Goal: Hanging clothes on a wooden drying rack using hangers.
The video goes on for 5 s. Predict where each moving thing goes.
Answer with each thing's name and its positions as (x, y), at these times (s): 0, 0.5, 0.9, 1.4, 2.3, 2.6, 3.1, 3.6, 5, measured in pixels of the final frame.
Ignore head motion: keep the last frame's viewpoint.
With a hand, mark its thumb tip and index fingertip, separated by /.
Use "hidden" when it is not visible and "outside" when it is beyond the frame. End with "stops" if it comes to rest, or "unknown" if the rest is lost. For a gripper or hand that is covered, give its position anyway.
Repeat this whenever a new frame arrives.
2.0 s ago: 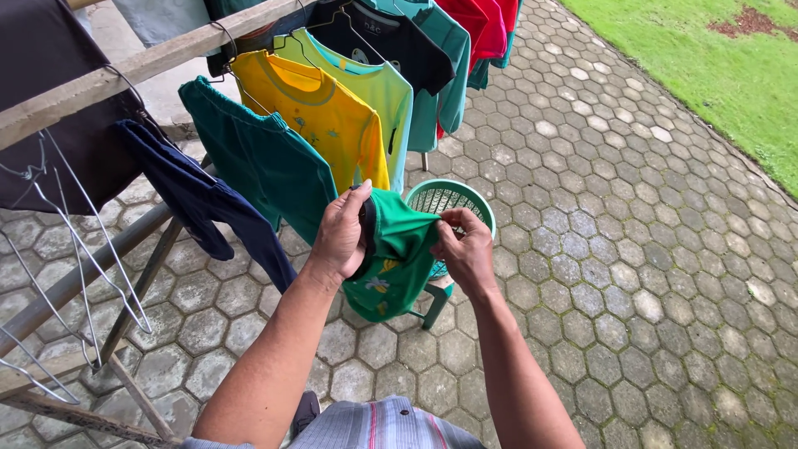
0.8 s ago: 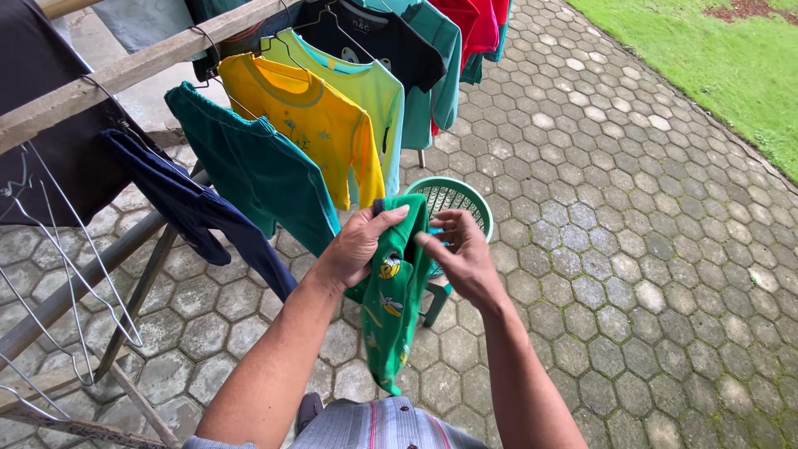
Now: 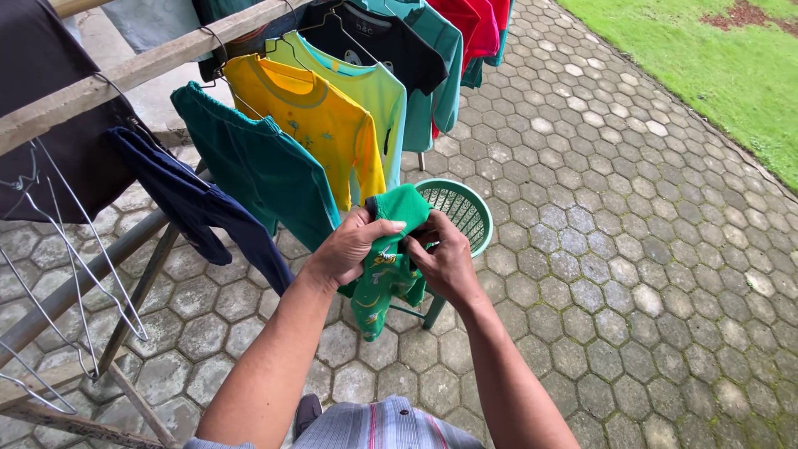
green banana-print T-shirt: (389, 259) (382, 264) (386, 283) (396, 276) (388, 270) (382, 266) (388, 272) (402, 280) (410, 263)
left hand: (400, 224)/(414, 212) (393, 231)/(404, 209) (409, 246)/(413, 238) (404, 228)/(406, 221) (379, 208)/(394, 199) (374, 205)/(393, 202) (404, 235)/(409, 212) (416, 232)/(428, 218) (400, 201)/(410, 202)
right hand: (407, 239)/(414, 220) (419, 228)/(416, 231) (432, 219)/(431, 222) (439, 220)/(443, 225) (406, 266)/(418, 259) (418, 247)/(424, 231) (451, 222)/(446, 223) (462, 220)/(463, 221) (496, 230)/(501, 206)

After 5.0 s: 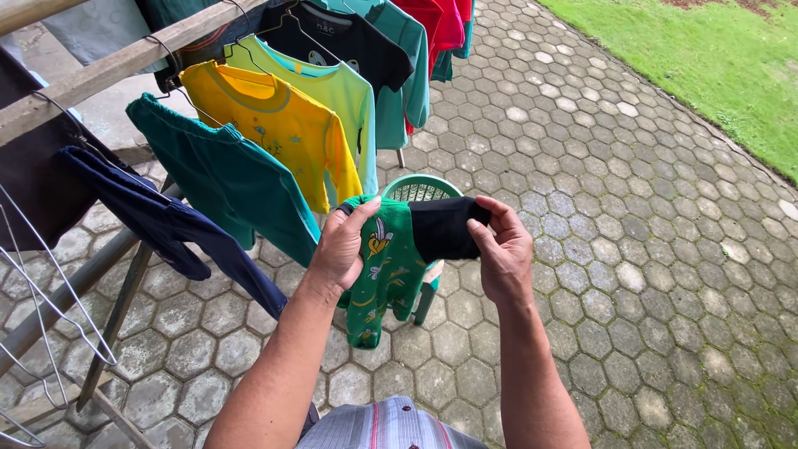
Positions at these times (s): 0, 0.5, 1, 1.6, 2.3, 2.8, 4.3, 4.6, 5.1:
green banana-print T-shirt: (389, 262) (401, 254) (397, 272) (403, 269) (431, 262) (441, 269) (400, 230) (392, 240) (382, 237)
left hand: (373, 200)/(383, 201) (371, 198)/(386, 197) (389, 213)/(409, 220) (390, 211)/(404, 218) (407, 229)/(404, 200) (438, 226)/(443, 221) (373, 161)/(409, 173) (352, 158)/(395, 171) (348, 168)/(384, 180)
right hand: (472, 222)/(477, 198) (489, 218)/(492, 209) (415, 239)/(419, 229) (428, 233)/(427, 216) (438, 212)/(430, 197) (461, 210)/(466, 210) (476, 208)/(478, 197) (460, 212)/(447, 226) (436, 225)/(435, 227)

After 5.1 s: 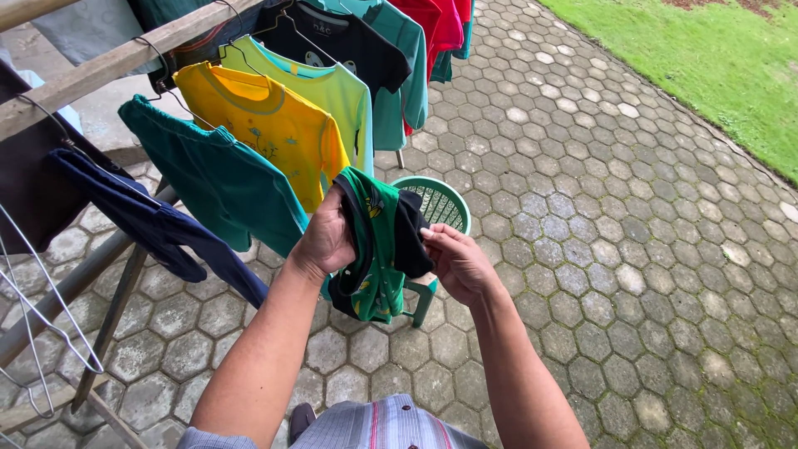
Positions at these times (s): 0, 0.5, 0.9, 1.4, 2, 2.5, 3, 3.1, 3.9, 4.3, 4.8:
green banana-print T-shirt: (377, 243) (369, 251) (374, 253) (370, 254) (427, 245) (418, 248) (408, 270) (407, 276) (401, 267) (421, 254) (343, 273)
left hand: (342, 175)/(379, 186) (331, 181)/(370, 191) (342, 189)/(364, 196) (371, 199)/(380, 200) (347, 226)/(349, 219) (360, 210)/(349, 223) (393, 225)/(381, 235) (399, 232)/(384, 241) (357, 227)/(345, 223) (368, 196)/(367, 204) (401, 222)/(392, 227)
right hand: (431, 231)/(430, 232) (474, 209)/(468, 195) (460, 221)/(455, 214) (382, 210)/(387, 196) (474, 164)/(472, 158) (492, 176)/(488, 176) (482, 201)/(478, 209) (477, 208)/(475, 215) (512, 202)/(512, 202) (528, 196)/(526, 208) (389, 240)/(392, 221)

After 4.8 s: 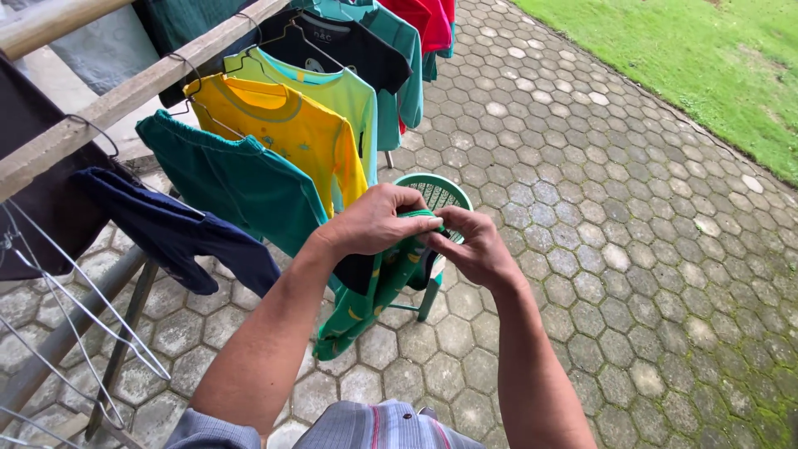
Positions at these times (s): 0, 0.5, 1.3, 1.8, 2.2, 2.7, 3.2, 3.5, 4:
green banana-print T-shirt: (380, 277) (410, 273) (399, 275) (390, 263) (423, 300) (371, 306) (376, 293) (366, 293) (337, 339)
left hand: (437, 224)/(425, 229) (367, 246)/(367, 250) (349, 232)/(361, 227) (342, 213)/(349, 205) (439, 258)/(437, 214) (417, 245)/(411, 239) (361, 257)/(313, 256) (304, 238)/(295, 253) (264, 326)/(241, 336)
right hand: (422, 242)/(423, 224) (441, 230)/(436, 228) (465, 212)/(455, 210) (462, 212)/(451, 212) (429, 229)/(423, 230) (424, 274)/(414, 249) (445, 231)/(440, 223) (420, 236)/(416, 227) (354, 263)/(351, 259)

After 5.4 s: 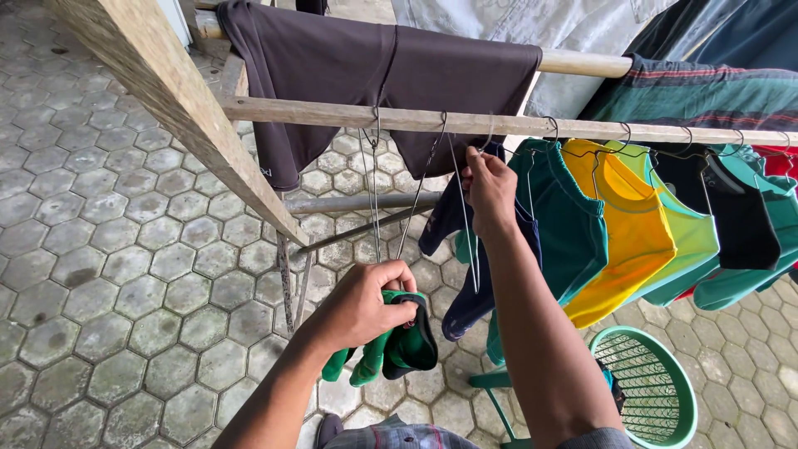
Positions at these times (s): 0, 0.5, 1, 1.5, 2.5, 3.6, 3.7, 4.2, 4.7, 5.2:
green banana-print T-shirt: (389, 339) (399, 353) (440, 348) (499, 354) (614, 424) (607, 414) (613, 412) (636, 400) (638, 400) (635, 411)
wire hanger: (470, 206) (483, 203) (521, 242) (688, 283) (702, 399) (688, 403) (697, 397) (728, 387) (738, 392) (732, 403)
left hand: (413, 308)/(406, 299) (432, 318)/(423, 313) (479, 306)/(467, 309) (547, 311)/(536, 313) (616, 346)/(623, 334) (633, 341)/(618, 326) (645, 335)/(624, 319) (596, 294)/(582, 305) (608, 291)/(609, 294) (627, 310)/(624, 313)
right hand: (469, 151)/(466, 159) (482, 149)/(479, 146) (541, 209)/(533, 206) (776, 341)/(767, 338) (767, 426)/(741, 415) (695, 385)/(687, 385) (724, 393)/(711, 389) outside/(788, 407) outside/(792, 420) (775, 410)/(758, 410)

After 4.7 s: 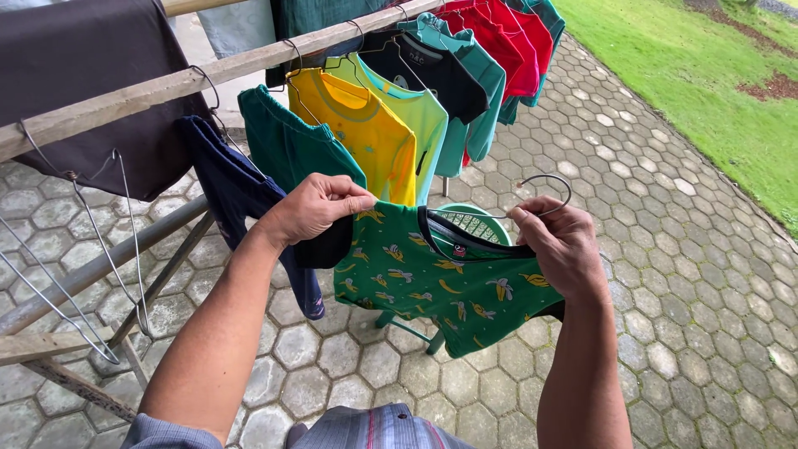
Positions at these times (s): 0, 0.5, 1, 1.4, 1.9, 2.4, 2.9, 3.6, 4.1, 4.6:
green banana-print T-shirt: (430, 274) (433, 284) (443, 289) (443, 295) (438, 285) (428, 262) (404, 257) (400, 257) (419, 255) (478, 265)
wire hanger: (474, 224) (475, 234) (479, 236) (483, 236) (476, 225) (440, 187) (418, 174) (420, 187) (459, 185) (536, 177)
left hand: (368, 204)/(374, 205) (388, 211)/(391, 213) (386, 228)/(384, 226) (435, 234)/(430, 228) (425, 219)/(417, 213) (379, 190)/(377, 185) (359, 178)/(356, 176) (357, 187)/(354, 184) (369, 192)/(370, 189) (352, 212)/(347, 213)
right hand: (518, 214)/(514, 219) (501, 220)/(497, 226) (504, 222)/(500, 224) (506, 220)/(504, 223) (509, 238)/(510, 221) (537, 224)/(536, 222) (541, 245)/(542, 233) (533, 244)/(545, 217) (518, 223)/(520, 215) (597, 226)/(603, 220)

